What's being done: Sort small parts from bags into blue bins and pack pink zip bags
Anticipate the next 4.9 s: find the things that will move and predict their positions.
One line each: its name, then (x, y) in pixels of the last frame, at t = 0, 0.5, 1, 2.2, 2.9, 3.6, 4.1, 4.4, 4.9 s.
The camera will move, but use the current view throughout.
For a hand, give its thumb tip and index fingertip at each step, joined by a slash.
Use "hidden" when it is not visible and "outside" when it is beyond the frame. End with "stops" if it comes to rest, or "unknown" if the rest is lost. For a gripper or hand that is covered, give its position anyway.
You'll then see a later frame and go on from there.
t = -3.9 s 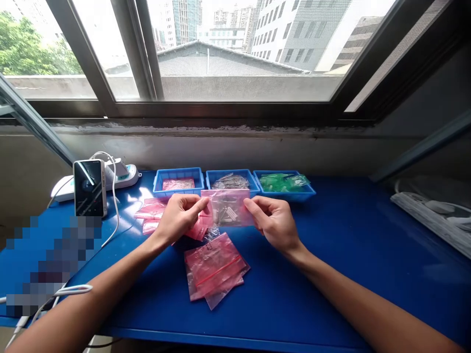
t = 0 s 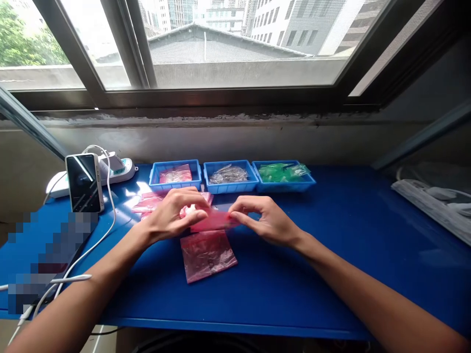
pink zip bag with small parts: (213, 219) (220, 201) (222, 195) (225, 191) (223, 195) (224, 194) (200, 177) (171, 166) (177, 173)
left hand: (211, 210)/(208, 218) (218, 201)/(213, 205) (212, 193)/(208, 200) (193, 199)/(210, 185) (213, 193)/(208, 208) (202, 194)/(212, 192) (190, 175)/(187, 190) (163, 164)/(163, 168) (179, 177)/(180, 178)
right hand: (228, 214)/(228, 221) (230, 203)/(235, 209) (233, 197)/(239, 207) (247, 196)/(239, 184) (238, 192)/(247, 210) (245, 196)/(237, 189) (237, 196)/(242, 220) (235, 201)/(239, 223) (231, 209)/(237, 228)

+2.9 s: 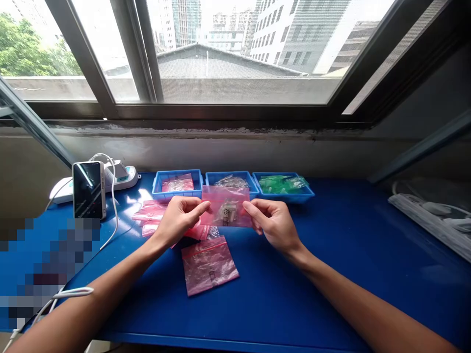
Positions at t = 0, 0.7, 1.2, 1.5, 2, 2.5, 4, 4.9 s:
pink zip bag with small parts: (227, 207) (229, 207) (209, 191) (178, 177) (184, 184) stops
pink zip bag with small parts: (210, 266) (210, 266) (210, 266) (210, 266) (210, 266) (206, 266) (226, 206) (230, 207)
left hand: (216, 204)/(210, 218) (205, 204)/(214, 203) (194, 185)/(190, 199) (167, 173)/(166, 177) (182, 186)/(182, 187) (186, 185)/(186, 185) (216, 203)/(207, 216) (209, 204)/(211, 210)
right hand: (240, 203)/(248, 221) (247, 208)/(239, 199) (239, 207)/(244, 231) (237, 212)/(241, 234) (233, 219)/(238, 239) (229, 278)/(224, 269) (235, 208)/(236, 217) (241, 206)/(238, 216)

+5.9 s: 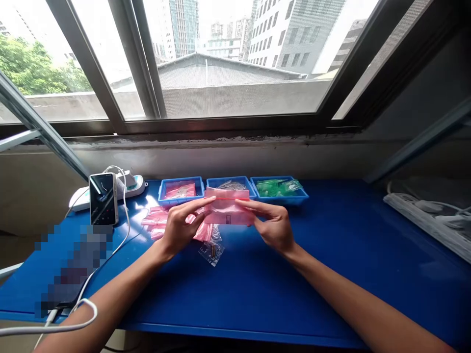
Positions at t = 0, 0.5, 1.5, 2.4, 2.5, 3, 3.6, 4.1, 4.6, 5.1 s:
pink zip bag with small parts: (227, 207) (214, 206) (182, 191) stops
small clear bag with metal parts: (212, 251) (212, 251) (212, 251) (216, 253) (217, 253) (216, 255) (221, 230) (223, 224) (222, 226) (224, 216)
left hand: (207, 211)/(215, 199) (196, 194)/(195, 208) (186, 189)/(185, 197) (205, 204)/(206, 209) (208, 207)/(209, 212) (214, 216)/(214, 222) (220, 227)/(216, 232) (225, 223)/(219, 231) (226, 226)/(220, 232) (217, 220)/(223, 216)
right hand: (243, 212)/(235, 202) (236, 213)/(242, 235) (224, 257)/(222, 250) (222, 251)/(227, 252) (222, 249)/(228, 251) (221, 255)/(226, 247) (225, 231)/(228, 236) (226, 224)/(231, 230) (226, 226)/(225, 230) (232, 223)/(225, 213)

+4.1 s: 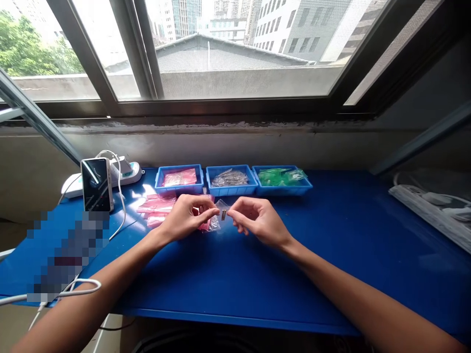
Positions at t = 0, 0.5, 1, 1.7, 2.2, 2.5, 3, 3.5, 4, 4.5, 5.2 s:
small clear bag with metal parts: (222, 212) (221, 214) (223, 203) (224, 208) (225, 203) (223, 207) (233, 177) (229, 177) hidden hidden hidden
small clear bag with metal parts: (214, 225) (214, 225) (214, 225) (214, 225) (214, 225) (214, 225) (214, 225) (214, 225) (214, 225) (214, 225) (220, 211)
left hand: (224, 211)/(217, 219) (225, 214)/(219, 221) (216, 208)/(222, 204) (225, 207)/(217, 218) (214, 207)/(222, 198) (218, 206)/(211, 219) (209, 195)/(206, 213) (211, 198)/(207, 215) (212, 202)/(208, 217) (212, 201)/(207, 216) (212, 201)/(213, 209)
right hand: (225, 213)/(230, 219) (225, 214)/(224, 219) (232, 212)/(225, 201) (230, 210)/(229, 223) (234, 209)/(224, 199) (228, 212)/(224, 218) (236, 183)/(230, 187) (233, 193)/(229, 183) (230, 203)/(225, 185) (223, 224)/(219, 221) (229, 208)/(232, 214)

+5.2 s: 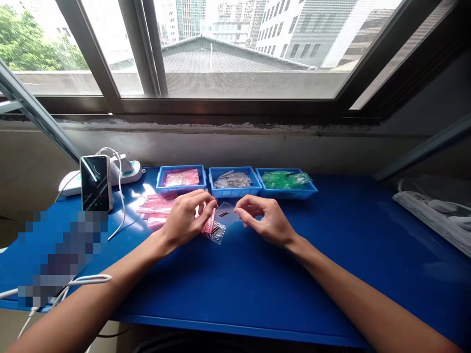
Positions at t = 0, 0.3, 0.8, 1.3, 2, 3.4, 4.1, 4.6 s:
small clear bag with metal parts: (226, 214) (230, 216) (224, 209) (225, 210) (228, 205) (227, 210) (233, 180) hidden
left hand: (217, 202)/(217, 211) (227, 212)/(224, 213) (227, 210)/(219, 220) (228, 210)/(221, 216) (218, 207)/(225, 198) (223, 207)/(220, 214) (218, 199)/(217, 210) (219, 202)/(217, 213)
right hand: (233, 210)/(236, 216) (234, 208)/(237, 214) (228, 216)/(231, 223) (230, 212)/(227, 215) (236, 212)/(227, 199) (232, 213)/(228, 218) (232, 207)/(228, 208) (223, 235)/(225, 229)

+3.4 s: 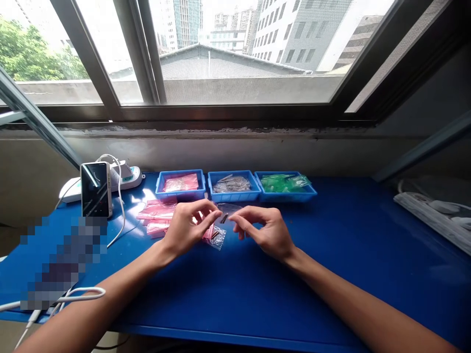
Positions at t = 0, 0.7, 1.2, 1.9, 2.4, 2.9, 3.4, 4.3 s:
small clear bag with metal parts: (226, 215) (231, 184) hidden hidden hidden hidden hidden hidden
small clear bag with metal parts: (217, 237) (217, 237) (217, 240) (224, 219) (225, 216) (228, 213) (227, 215) (226, 209)
left hand: (222, 212)/(219, 219) (217, 204)/(217, 214) (218, 207)/(216, 218) (229, 218)/(220, 226) (230, 215)/(220, 224) (219, 213)/(227, 209) (227, 212)/(219, 226) (220, 213)/(225, 205)
right hand: (231, 218)/(228, 222) (232, 212)/(228, 212) (223, 240)/(225, 234) (226, 221)/(228, 221) (227, 217)/(230, 222) (236, 216)/(232, 212) (232, 215)/(235, 227) (234, 215)/(226, 205)

